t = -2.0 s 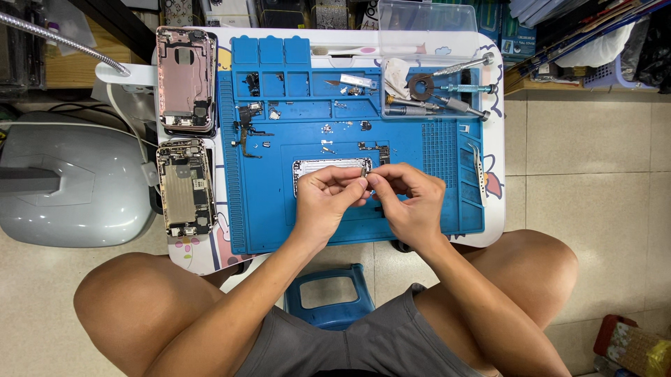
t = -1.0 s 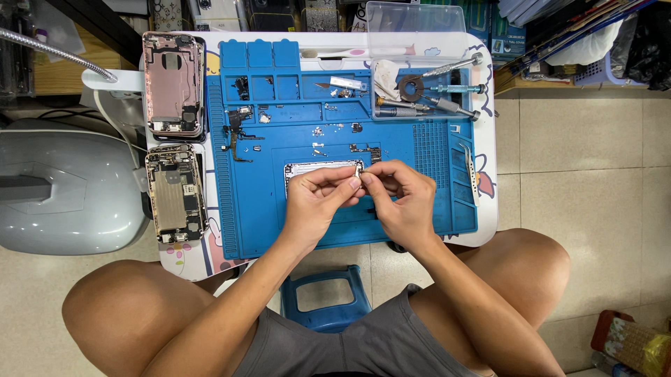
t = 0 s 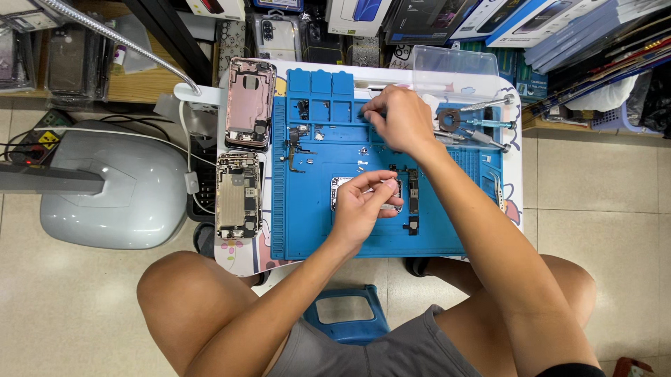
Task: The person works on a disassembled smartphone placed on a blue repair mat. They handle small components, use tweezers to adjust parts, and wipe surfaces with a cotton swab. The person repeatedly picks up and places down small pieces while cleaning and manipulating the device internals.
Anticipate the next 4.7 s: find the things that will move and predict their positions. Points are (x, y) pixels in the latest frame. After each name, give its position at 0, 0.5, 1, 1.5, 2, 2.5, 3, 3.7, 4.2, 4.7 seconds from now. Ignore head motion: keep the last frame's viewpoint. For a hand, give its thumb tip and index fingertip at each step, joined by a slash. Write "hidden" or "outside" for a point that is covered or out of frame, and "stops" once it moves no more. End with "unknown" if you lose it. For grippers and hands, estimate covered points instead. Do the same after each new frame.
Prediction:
small metal phone component: (396, 181) (394, 179) (400, 179) (407, 187) (405, 190) (406, 197) (403, 199) stops
curved metal tweezers: (499, 195) (499, 195) (504, 191) (513, 188) (436, 194) (439, 205) stops
left hand: (395, 182)/(396, 174) (396, 184)/(393, 171) (401, 188)/(395, 170) (411, 200)/(405, 177) (410, 204)/(404, 180) (412, 207)/(408, 185) (410, 207)/(405, 190) (408, 205)/(401, 189) (406, 207)/(401, 192) (406, 211)/(402, 195)
right hand: (372, 115)/(368, 111) (389, 114)/(385, 110) (486, 195)/(497, 192) (500, 186)/(513, 183) (432, 196)/(413, 190) (418, 202)/(406, 195) (417, 203)/(404, 194) (415, 201)/(402, 192) (414, 202)/(400, 195) (413, 206)/(399, 200)

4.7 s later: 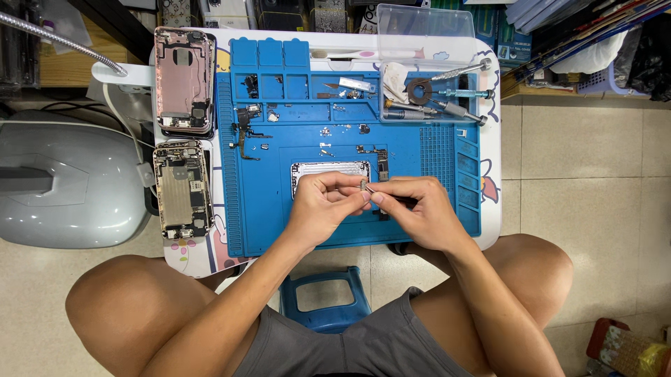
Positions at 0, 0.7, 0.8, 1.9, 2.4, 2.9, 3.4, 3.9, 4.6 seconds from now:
curved metal tweezers: (396, 198) (403, 187) (404, 185) (397, 194) stops
left hand: (370, 197)/(366, 179) (369, 189)/(368, 173) (368, 188)/(367, 174) (366, 183)/(370, 173) stops
right hand: (374, 193)/(358, 187) (386, 182)/(367, 181) (390, 180)/(374, 179) (380, 188)/(366, 165) (379, 186)/(363, 166) (377, 186)/(361, 166) (377, 186)/(359, 166) stops

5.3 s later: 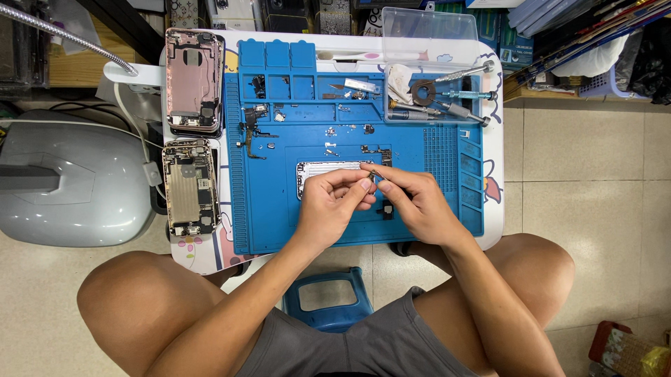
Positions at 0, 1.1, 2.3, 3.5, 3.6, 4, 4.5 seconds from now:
curved metal tweezers: (401, 192) (397, 190) (398, 190) (397, 192) (397, 192) (398, 193) (408, 177)
right hand: (382, 182)/(361, 164) (381, 184)/(362, 165) (379, 183)/(363, 166) (376, 185)/(361, 165) (376, 185)/(362, 165) (377, 185)/(361, 165) (400, 169)/(383, 154)

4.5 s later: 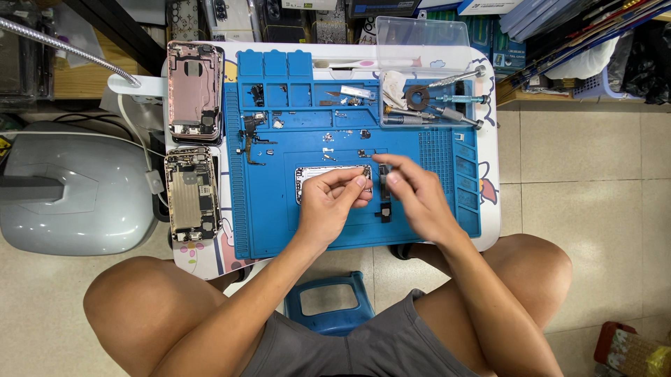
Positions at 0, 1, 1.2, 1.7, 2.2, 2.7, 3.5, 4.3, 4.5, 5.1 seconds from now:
small metal phone component: (366, 173) (332, 148) (329, 143) (331, 144) (332, 146) (335, 149) (359, 176) (353, 179) (352, 178) (350, 173)
curved metal tweezers: (403, 180) hidden hidden (445, 177) stops
white toothbrush: (367, 63) (355, 66) (359, 65) (363, 62) (361, 27) (397, 141) (412, 192) (518, 177) (518, 159) (502, 175)
left hand: (363, 180)/(364, 171) (334, 156)/(334, 142) (329, 153)/(330, 141) (331, 154)/(333, 141) (333, 158)/(335, 145) (337, 161)/(338, 147) (358, 183)/(359, 169) (354, 189)/(354, 176) (352, 187)/(353, 175) (351, 184)/(351, 170)
right hand: (395, 173)/(378, 158) (368, 64)/(358, 63) (372, 61)/(369, 64) (367, 65)/(371, 52) (352, 24)/(363, 16) (400, 138)/(389, 118) (409, 190)/(399, 179) (499, 162)/(506, 151) (510, 162)/(516, 161) (477, 167)/(495, 164)

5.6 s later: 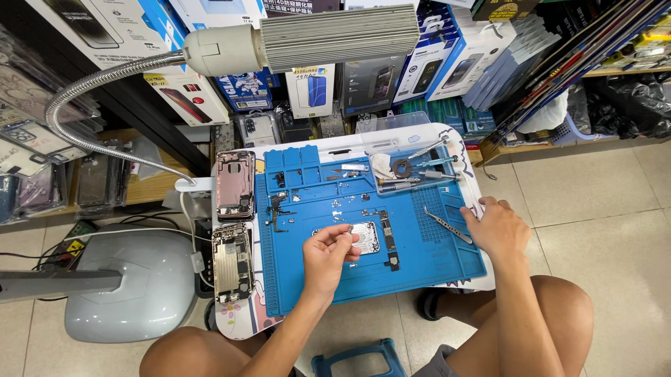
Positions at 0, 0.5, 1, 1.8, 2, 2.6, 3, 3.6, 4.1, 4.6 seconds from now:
small metal phone component: (349, 229) (349, 223) (353, 223) (366, 220) (364, 222) (370, 228) (370, 229) (371, 230) (368, 227) (358, 223)
curved metal tweezers: (449, 226) (437, 226) (437, 222) (395, 230) (394, 233) (395, 238) (396, 237) (396, 235) (393, 235) (427, 217)
left hand: (351, 236)/(351, 227) (348, 230)/(350, 221) (352, 227)/(352, 221) (365, 229)/(364, 215) (366, 231)/(365, 217) (370, 236)/(369, 225) (369, 236)/(369, 227) (370, 237)/(370, 228) (368, 234)/(368, 225) (357, 225)/(357, 220)
right hand: (466, 209)/(483, 204) (444, 237)/(446, 230) (426, 230)/(422, 212) (382, 223)/(370, 219) (378, 228)/(365, 222) (374, 229)/(362, 231) (374, 228)/(363, 233) (373, 224)/(365, 235) (372, 225)/(363, 234) (418, 214)/(415, 213)

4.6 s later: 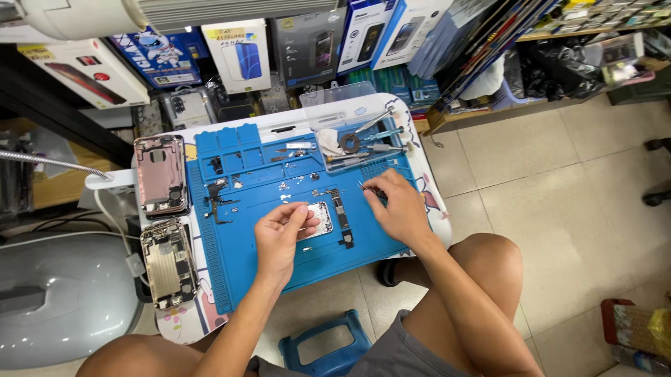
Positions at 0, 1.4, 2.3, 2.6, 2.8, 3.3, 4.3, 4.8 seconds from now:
curved metal tweezers: (377, 194) (415, 207) stops
white toothbrush: (434, 196) (435, 180) (354, 219) (345, 205) (343, 196) (341, 201) (351, 209) (425, 158)
right hand: (368, 192)/(365, 191) (428, 178)/(432, 174) (347, 218)/(338, 214) (339, 206)/(335, 204) (338, 198)/(334, 198) (338, 203)/(333, 203) (348, 208)/(339, 211) (428, 164)/(424, 155)

